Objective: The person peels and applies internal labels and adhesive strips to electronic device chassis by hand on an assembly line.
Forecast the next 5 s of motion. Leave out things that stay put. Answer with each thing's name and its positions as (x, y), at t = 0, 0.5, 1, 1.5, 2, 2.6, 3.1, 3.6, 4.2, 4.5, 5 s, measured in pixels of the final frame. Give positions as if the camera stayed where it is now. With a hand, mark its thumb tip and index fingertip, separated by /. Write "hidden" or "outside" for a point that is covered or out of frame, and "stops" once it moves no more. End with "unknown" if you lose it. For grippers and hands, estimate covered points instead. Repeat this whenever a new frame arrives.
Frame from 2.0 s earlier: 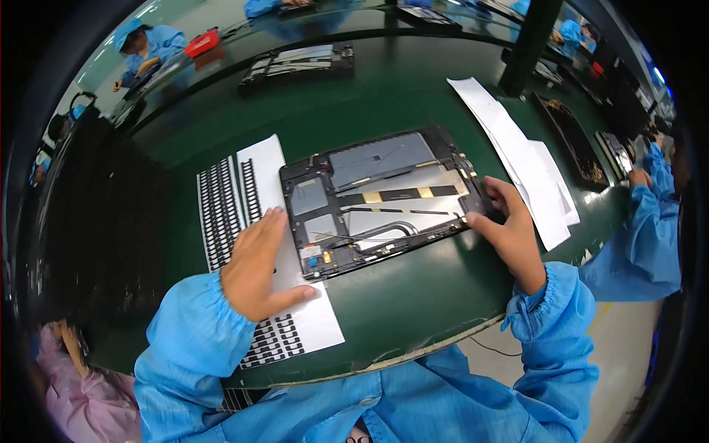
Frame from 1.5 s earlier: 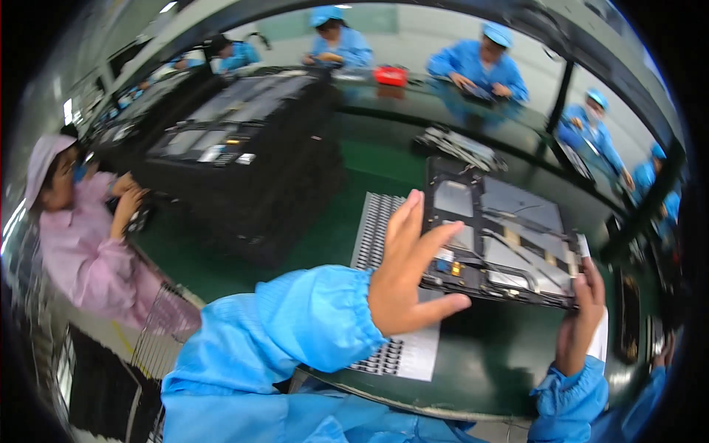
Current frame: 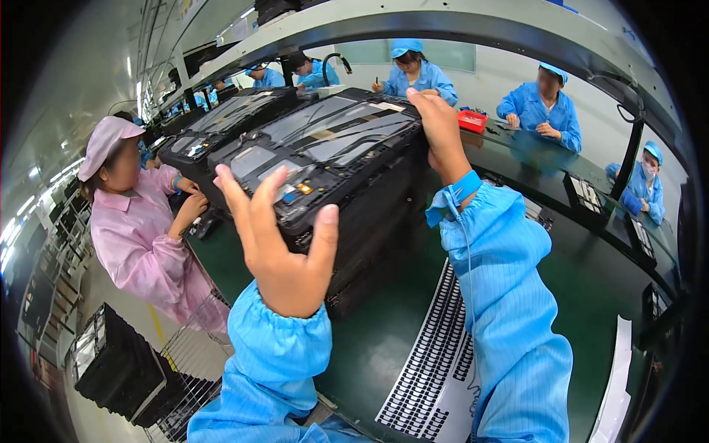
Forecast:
black device chassis on foam tray: (534, 213) (534, 213) (485, 203) (498, 203) (526, 206) (563, 180) (565, 187) (568, 199) (573, 200) (571, 189) (556, 197)
left hand: (326, 209)/(281, 170) (353, 305)/(310, 294) (455, 192)/(440, 178) (468, 195)/(451, 195) (490, 195)/(471, 177) (547, 215)/(499, 152) (542, 262)/(557, 248) (544, 263)/(567, 260) (533, 231)/(477, 148) (542, 237)/(539, 206) (561, 265)/(556, 217)
right hand: (411, 89)/(407, 102) (469, 110)/(468, 119) (548, 259)/(547, 263) (542, 221)/(540, 236) (580, 216)/(582, 222) (672, 242)/(664, 222) (677, 263)/(672, 244) (678, 262)/(672, 247) unknown

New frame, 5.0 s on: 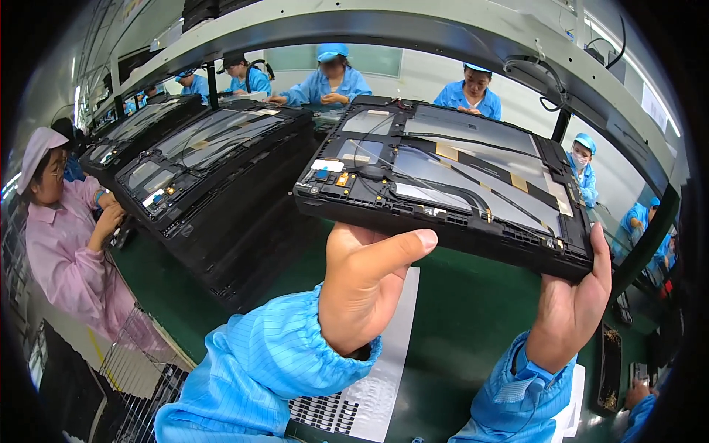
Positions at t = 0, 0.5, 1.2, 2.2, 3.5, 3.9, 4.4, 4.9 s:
black device chassis on foam tray: (449, 179) (447, 168) (406, 148) (227, 144) (176, 144) (194, 137) stops
left hand: (429, 238)/(424, 189) (386, 201)/(393, 173) (392, 202)/(355, 127) (185, 220)/(123, 192) (133, 192)/(155, 180) (153, 236)/(164, 228) (157, 228)/(165, 209) (159, 224)/(155, 210)
right hand: (601, 230)/(588, 213) (564, 233)/(562, 192) (598, 228)/(578, 203) (324, 70)/(303, 86) (195, 195)/(197, 141) (363, 156)/(354, 161) (328, 165)/(317, 167) (333, 153)/(324, 158)

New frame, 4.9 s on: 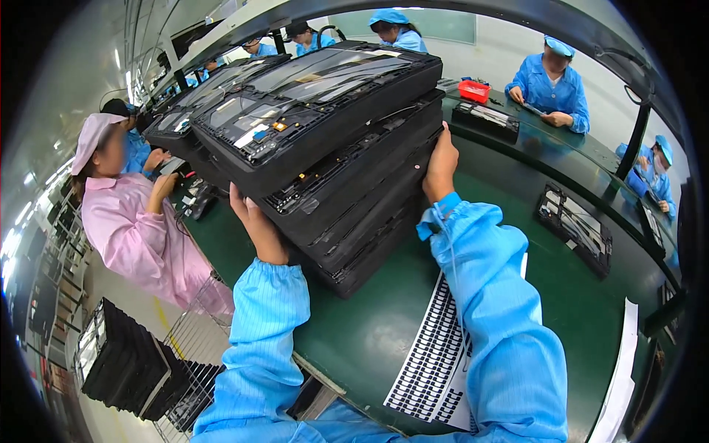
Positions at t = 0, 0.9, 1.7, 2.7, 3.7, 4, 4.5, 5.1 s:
black device chassis on taped foam tray: (574, 226) (560, 214) (570, 158) (577, 166) (555, 169) (563, 165) (570, 171) (564, 167)
left hand: (247, 197)/(239, 182) (516, 227)/(524, 197) (515, 164)/(504, 111) (576, 239)/(605, 217) (585, 283)/(615, 246) (544, 174)/(549, 142) (532, 219)/(551, 198) (533, 211)/(557, 201)
right hand: (440, 124)/(426, 129) (603, 239)/(603, 247) (583, 213)/(588, 198) (659, 232)/(652, 221) (653, 229)/(646, 220) (664, 231)/(656, 219) (658, 231)/(649, 216) (655, 230)/(646, 217)

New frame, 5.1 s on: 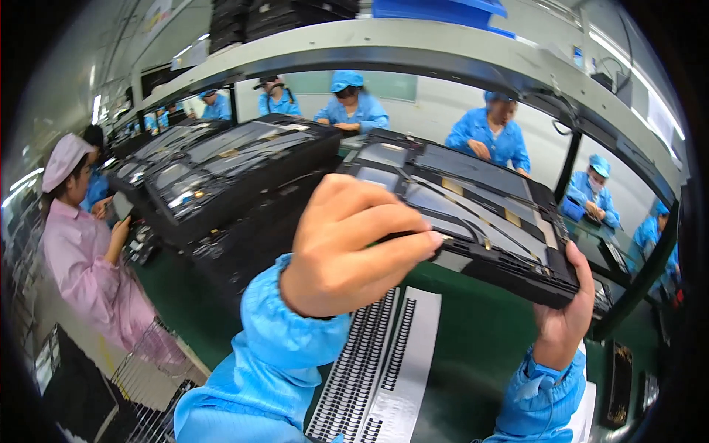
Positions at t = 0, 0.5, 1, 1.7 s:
black device chassis on taped foam tray: (460, 210) (296, 161) (246, 134) (248, 146)
left hand: (412, 250)/(425, 238) (140, 261)/(110, 115) (219, 172)/(187, 144) (163, 157)/(149, 150)
right hand: (574, 247)/(561, 238) (528, 143)/(512, 134) (356, 84)/(352, 95) (364, 98)/(347, 108)

